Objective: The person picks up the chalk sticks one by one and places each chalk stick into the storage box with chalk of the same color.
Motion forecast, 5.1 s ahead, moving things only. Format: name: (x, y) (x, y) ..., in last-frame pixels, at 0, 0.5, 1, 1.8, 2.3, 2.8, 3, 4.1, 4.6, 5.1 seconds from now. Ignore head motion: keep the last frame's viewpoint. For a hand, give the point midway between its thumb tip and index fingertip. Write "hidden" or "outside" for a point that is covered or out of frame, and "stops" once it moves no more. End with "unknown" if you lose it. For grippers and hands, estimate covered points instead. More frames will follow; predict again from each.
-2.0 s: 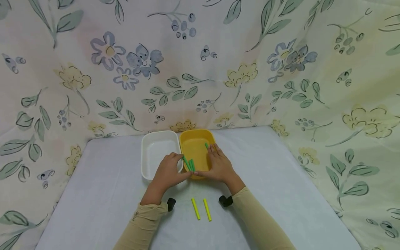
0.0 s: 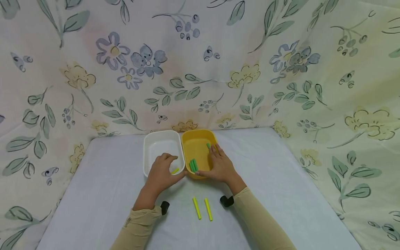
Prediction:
left hand: (181, 166) (174, 166) (163, 163) (158, 164) stops
right hand: (203, 159) (202, 160) (201, 162) (201, 165) (200, 163) (201, 160) (202, 159) (205, 157) (205, 183) (208, 195)

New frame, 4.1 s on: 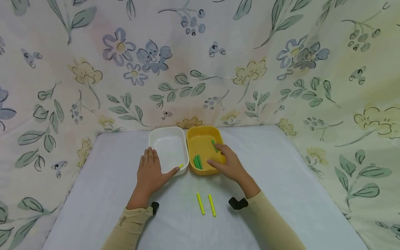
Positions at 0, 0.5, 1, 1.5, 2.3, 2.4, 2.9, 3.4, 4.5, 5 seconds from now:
yellow chalk stick: (212, 205) (212, 205) (212, 205) (212, 205) (212, 206) (212, 206) (211, 204) (210, 197) (214, 171) (209, 165)
right hand: (210, 154) (209, 180) (212, 191) (210, 203) (210, 208) (210, 209) (210, 207) (208, 198) (212, 173) (207, 167)

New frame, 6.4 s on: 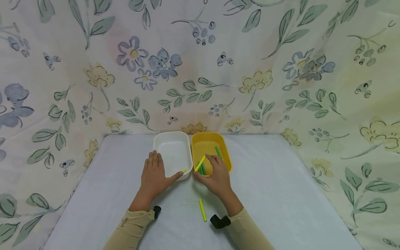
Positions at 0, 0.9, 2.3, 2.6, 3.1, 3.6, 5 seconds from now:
yellow chalk stick: (200, 163) (197, 162) (195, 159) (194, 159) (192, 159) (189, 160) (164, 163)
right hand: (199, 165) (195, 163) (193, 160) (192, 160) (190, 159) (188, 160) (187, 166)

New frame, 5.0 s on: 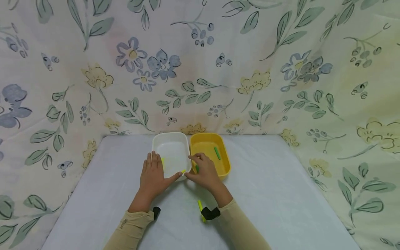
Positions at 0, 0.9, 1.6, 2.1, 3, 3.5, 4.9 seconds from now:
right hand: (186, 166) (192, 185) (196, 195) (195, 206) (196, 211) (198, 214) (196, 210)

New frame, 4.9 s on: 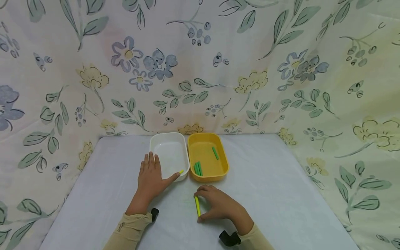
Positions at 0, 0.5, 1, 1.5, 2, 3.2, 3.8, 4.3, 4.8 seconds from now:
yellow chalk stick: (198, 206) (197, 205) (195, 204) (193, 203) (191, 200) (191, 188) (191, 186) (191, 183) (191, 177)
right hand: (194, 210) (194, 209) (192, 206) (191, 205) (188, 200) (188, 190) (189, 186) (189, 184) (188, 178)

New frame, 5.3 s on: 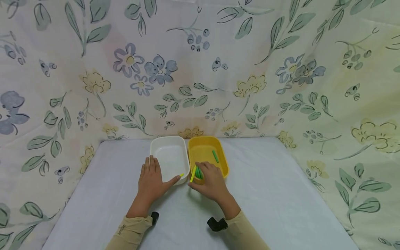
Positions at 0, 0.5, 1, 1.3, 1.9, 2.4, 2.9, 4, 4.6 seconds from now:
yellow chalk stick: (193, 174) (195, 168) (195, 166) (194, 166) (194, 165) (192, 164) (189, 164) (186, 164) (163, 171)
right hand: (191, 175) (194, 168) (193, 166) (193, 165) (192, 164) (190, 163) (186, 163) (183, 165) (183, 167)

